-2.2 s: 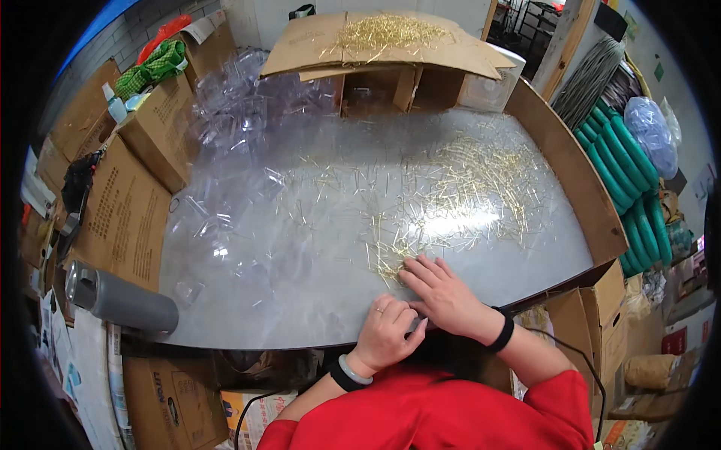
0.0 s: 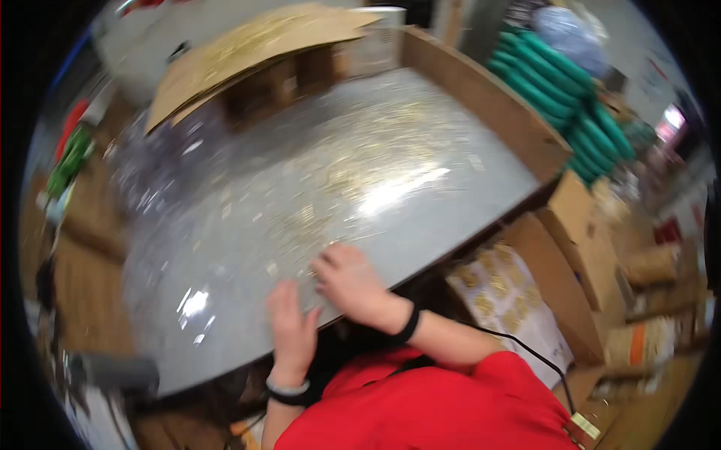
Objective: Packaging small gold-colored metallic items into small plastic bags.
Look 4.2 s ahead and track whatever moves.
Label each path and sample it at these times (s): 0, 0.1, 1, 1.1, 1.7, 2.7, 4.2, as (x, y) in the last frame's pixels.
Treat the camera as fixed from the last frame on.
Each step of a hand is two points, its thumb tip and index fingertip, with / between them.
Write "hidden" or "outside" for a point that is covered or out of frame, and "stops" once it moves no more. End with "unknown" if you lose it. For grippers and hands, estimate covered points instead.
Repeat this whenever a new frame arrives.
first bunch of gold pins: (310, 253) (306, 274) (301, 286) (302, 286) (312, 290) stops
right hand: (314, 295)/(309, 275) (322, 295)/(313, 269) (322, 304)/(310, 273) (323, 301)/(310, 273) (331, 303)/(323, 267) (330, 257)/(309, 251) (329, 291)/(319, 273)

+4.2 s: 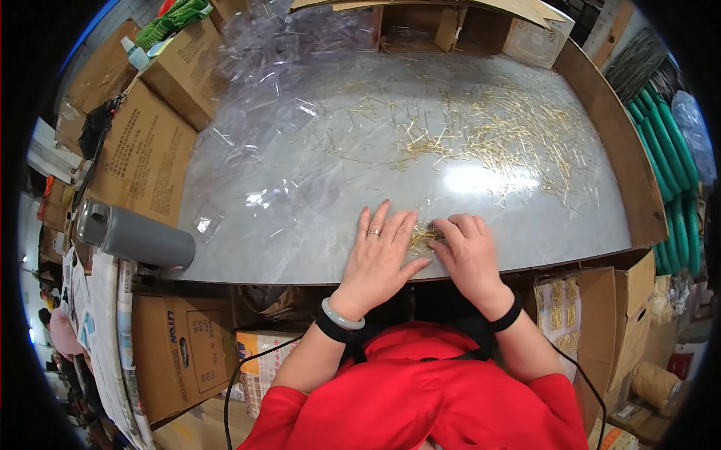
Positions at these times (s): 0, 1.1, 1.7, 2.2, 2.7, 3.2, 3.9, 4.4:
first bunch of gold pins: (422, 237) (414, 239) (407, 242) (386, 243) (395, 238) (402, 237) (423, 239) (404, 244)
left hand: (426, 262)/(412, 211) (416, 259)/(411, 216) (408, 260)/(400, 206) (373, 262)/(365, 239) (378, 261)/(373, 221) (405, 258)/(396, 219) (417, 260)/(416, 219) (385, 258)/(382, 217)
right hand: (436, 247)/(438, 225) (438, 241)/(437, 230) (416, 266)/(417, 227) (411, 265)/(402, 230) (418, 258)/(413, 229) (418, 254)/(414, 221) (438, 263)/(431, 206) (420, 264)/(420, 232)

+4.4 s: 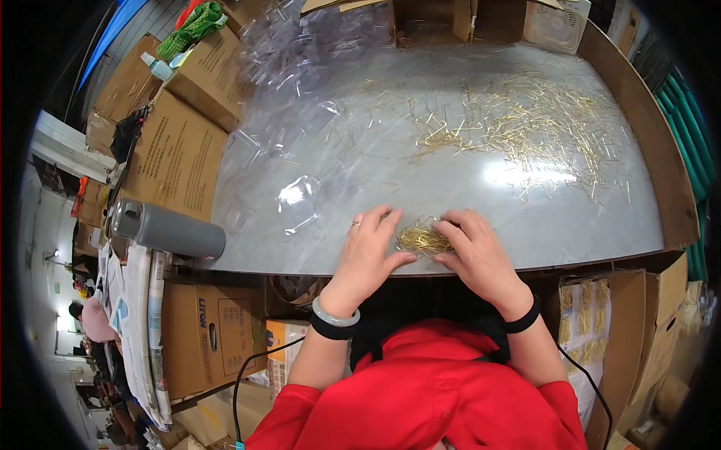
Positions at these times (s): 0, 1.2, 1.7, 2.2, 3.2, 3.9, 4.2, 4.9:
first bunch of gold pins: (422, 238) (446, 235) (435, 236) (424, 237) (427, 238) (410, 305) (416, 247) (423, 243)
small clear plastic case: hidden hidden hidden hidden (396, 312) (413, 307) (416, 250) (423, 244)
left hand: (404, 252)/(400, 211) (437, 253)/(439, 214) (437, 255)/(437, 203) (348, 223)/(347, 208) (375, 310)/(369, 304) (407, 315)/(412, 280) (407, 262)/(403, 226) (421, 263)/(410, 226)
right hand: (438, 259)/(438, 226) (456, 262)/(458, 206) (444, 250)/(437, 226) (449, 246)/(439, 226) (453, 247)/(444, 228) (437, 311)/(422, 292) (440, 258)/(428, 236) (446, 248)/(435, 226)

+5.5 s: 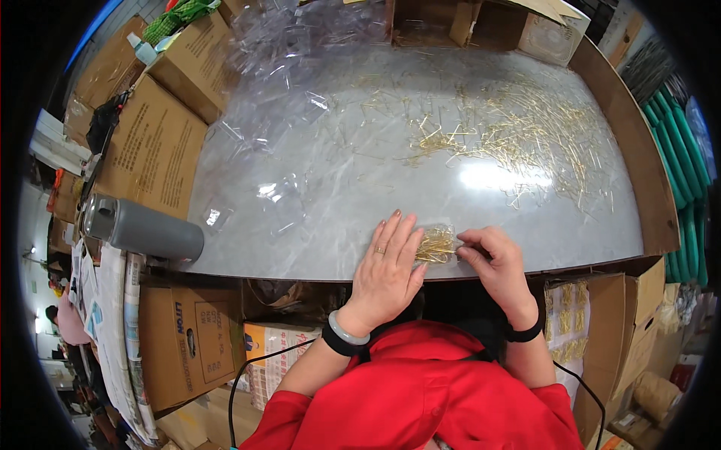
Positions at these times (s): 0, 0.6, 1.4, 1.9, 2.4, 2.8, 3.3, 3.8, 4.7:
first bunch of gold pins: (434, 245) (432, 241) (428, 241) (429, 241) (429, 243) (421, 244) (416, 245) (427, 245) (371, 219)
small clear plastic case: (435, 244) (433, 240) (429, 241) (430, 243) (430, 243) (421, 244) (417, 245) (427, 245) (372, 219)
second bunch of gold pins: (435, 143) (435, 143) (435, 143) (435, 143) (435, 143) (435, 143) (435, 143) (435, 143) (452, 216)
left hand: (422, 266)/(419, 230) (417, 262)/(421, 225) (417, 262)/(421, 224) (418, 260)/(422, 223) (420, 261)/(422, 226) (409, 250)/(416, 223) (415, 258)/(417, 222) (421, 259)/(420, 225) (387, 235)/(359, 204)
right hand: (462, 250)/(463, 236) (459, 246)/(462, 236) (452, 239)/(456, 233) (449, 237)/(451, 239) (446, 235)/(447, 229) (438, 239)/(441, 231) (428, 245)/(430, 235) (452, 223)/(445, 202) (456, 241)/(460, 204)

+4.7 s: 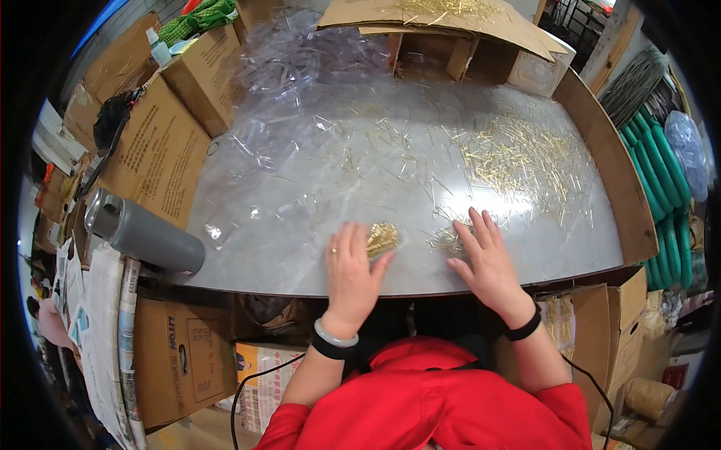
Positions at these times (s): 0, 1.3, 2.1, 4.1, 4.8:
second bunch of gold pins: (449, 237) (440, 252) (439, 259) (432, 255) (456, 260)
left hand: (390, 255)/(365, 225) (423, 280)/(417, 252) (426, 282)/(425, 240) (422, 271)/(422, 240) (441, 280)/(449, 242)
right hand: (452, 260)/(456, 226) (436, 271)/(438, 247) (454, 271)/(457, 247) (440, 249)/(450, 223) (464, 271)/(467, 241)

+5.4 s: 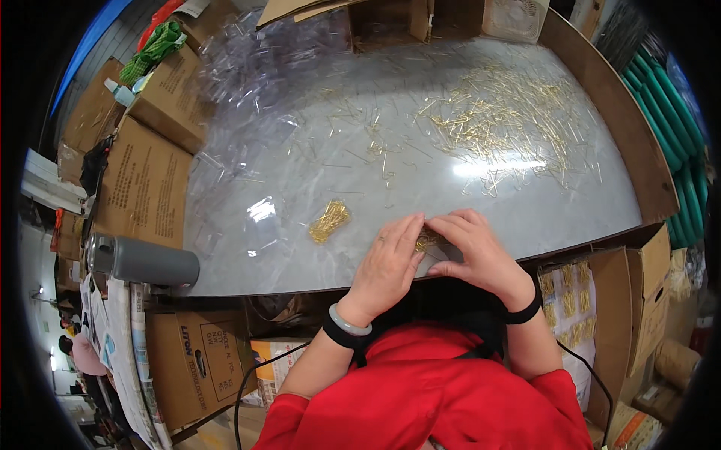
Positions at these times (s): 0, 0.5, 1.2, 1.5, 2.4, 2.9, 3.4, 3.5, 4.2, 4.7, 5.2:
second bunch of gold pins: (427, 240) (417, 242) (413, 239) (413, 242) (451, 241) (440, 242) (441, 243) (437, 241) stops
left hand: (417, 254)/(421, 214) (417, 260)/(409, 215) (411, 259)/(409, 230) (404, 250)/(404, 219) (439, 262)/(441, 218) (430, 260)/(434, 223) (431, 258)/(441, 232) (430, 257)/(440, 230) (420, 255)/(427, 210) (412, 256)/(424, 212) (413, 260)/(427, 221)
right hand: (439, 255)/(429, 223) (431, 254)/(424, 224) (434, 248)/(422, 228) (433, 257)/(423, 235) (460, 262)/(469, 218) (453, 260)/(446, 216) (463, 248)/(465, 238) (460, 244)/(461, 236) (436, 257)/(432, 222) (444, 256)/(444, 231) (441, 259)/(444, 249)

